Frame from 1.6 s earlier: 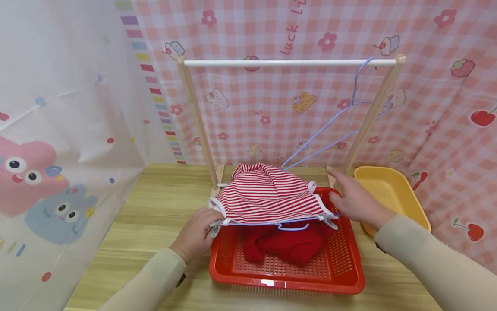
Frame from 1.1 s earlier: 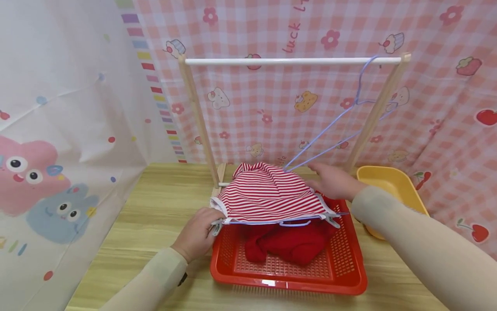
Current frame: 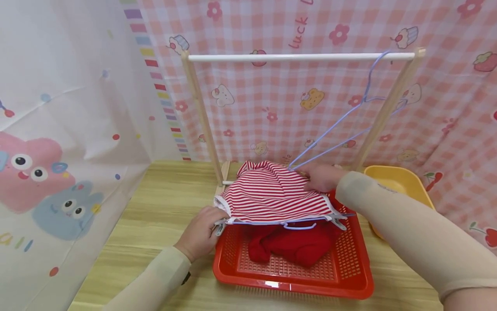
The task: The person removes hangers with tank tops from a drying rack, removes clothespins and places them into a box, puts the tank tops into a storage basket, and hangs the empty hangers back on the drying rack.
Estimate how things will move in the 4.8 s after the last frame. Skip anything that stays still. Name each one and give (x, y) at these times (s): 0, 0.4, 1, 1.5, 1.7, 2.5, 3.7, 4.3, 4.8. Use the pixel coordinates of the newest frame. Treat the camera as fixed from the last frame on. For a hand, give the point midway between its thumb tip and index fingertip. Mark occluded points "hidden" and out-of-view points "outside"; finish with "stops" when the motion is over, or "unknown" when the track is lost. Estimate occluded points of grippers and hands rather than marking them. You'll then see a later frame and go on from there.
gray clothespin: (339, 222) (338, 221) (339, 216) (344, 216) (345, 216) (346, 224) (347, 225) (347, 225) (349, 229)
right hand: (293, 180) (294, 182) (300, 177) (306, 180) (308, 182) (301, 184) (294, 185) (295, 179) (300, 184)

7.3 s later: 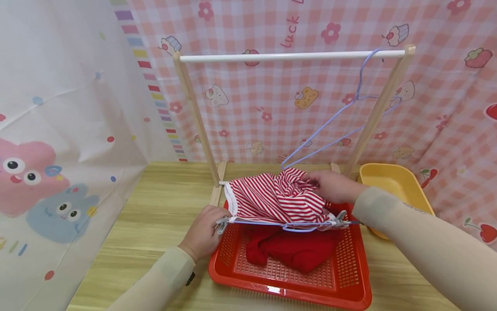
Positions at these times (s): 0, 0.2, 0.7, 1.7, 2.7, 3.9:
red and white striped tank top: (280, 199) (279, 199) (280, 201) (281, 210) (277, 218) (283, 221)
light purple wire hanger: (289, 225) (289, 224) (288, 224) (288, 227) (283, 228) (281, 204)
gray clothespin: (340, 220) (340, 220) (340, 222) (344, 231) (345, 242) (338, 216)
right hand: (301, 185) (302, 186) (304, 186) (302, 199) (299, 220) (327, 196)

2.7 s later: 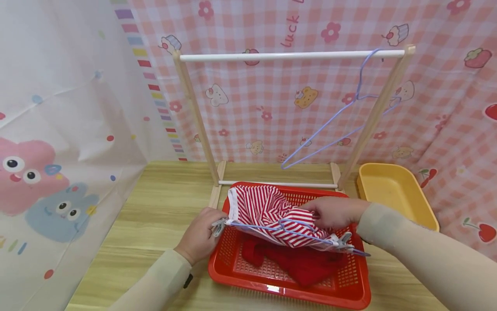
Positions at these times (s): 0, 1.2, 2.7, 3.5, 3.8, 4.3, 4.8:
light purple wire hanger: (283, 227) (281, 204) (280, 194) stops
gray clothespin: (344, 241) (337, 216) (336, 206) (335, 202) stops
gray clothespin: (217, 226) (220, 217) (223, 216) stops
right hand: (298, 219) (327, 196) (330, 199) stops

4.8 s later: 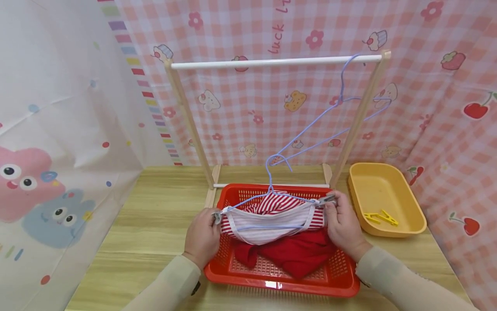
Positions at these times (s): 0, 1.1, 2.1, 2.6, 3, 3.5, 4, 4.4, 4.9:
gray clothespin: (326, 200) (327, 201) (330, 199) (331, 198) (331, 197) (333, 193) (349, 188) (370, 189) (380, 196)
right hand: (321, 197) (325, 196) (328, 195) (332, 193) (333, 191) (335, 188) (345, 182) (360, 180) (371, 194)

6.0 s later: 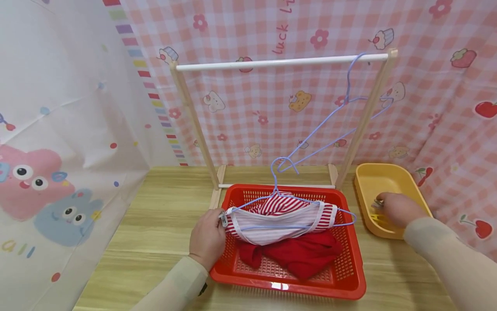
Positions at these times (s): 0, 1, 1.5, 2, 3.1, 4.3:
right hand: (371, 203) (366, 205) (366, 204) (367, 202) (339, 185) (248, 217)

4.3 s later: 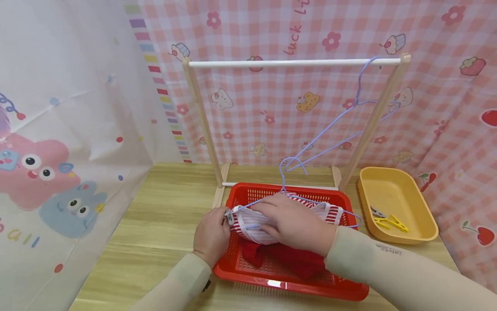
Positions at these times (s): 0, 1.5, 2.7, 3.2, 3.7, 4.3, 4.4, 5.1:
red and white striped tank top: (289, 213) (301, 212) stops
light purple wire hanger: (283, 193) (284, 192) (287, 193) (291, 197) stops
right hand: (254, 215) (230, 220) (232, 214) (233, 212) (235, 214) stops

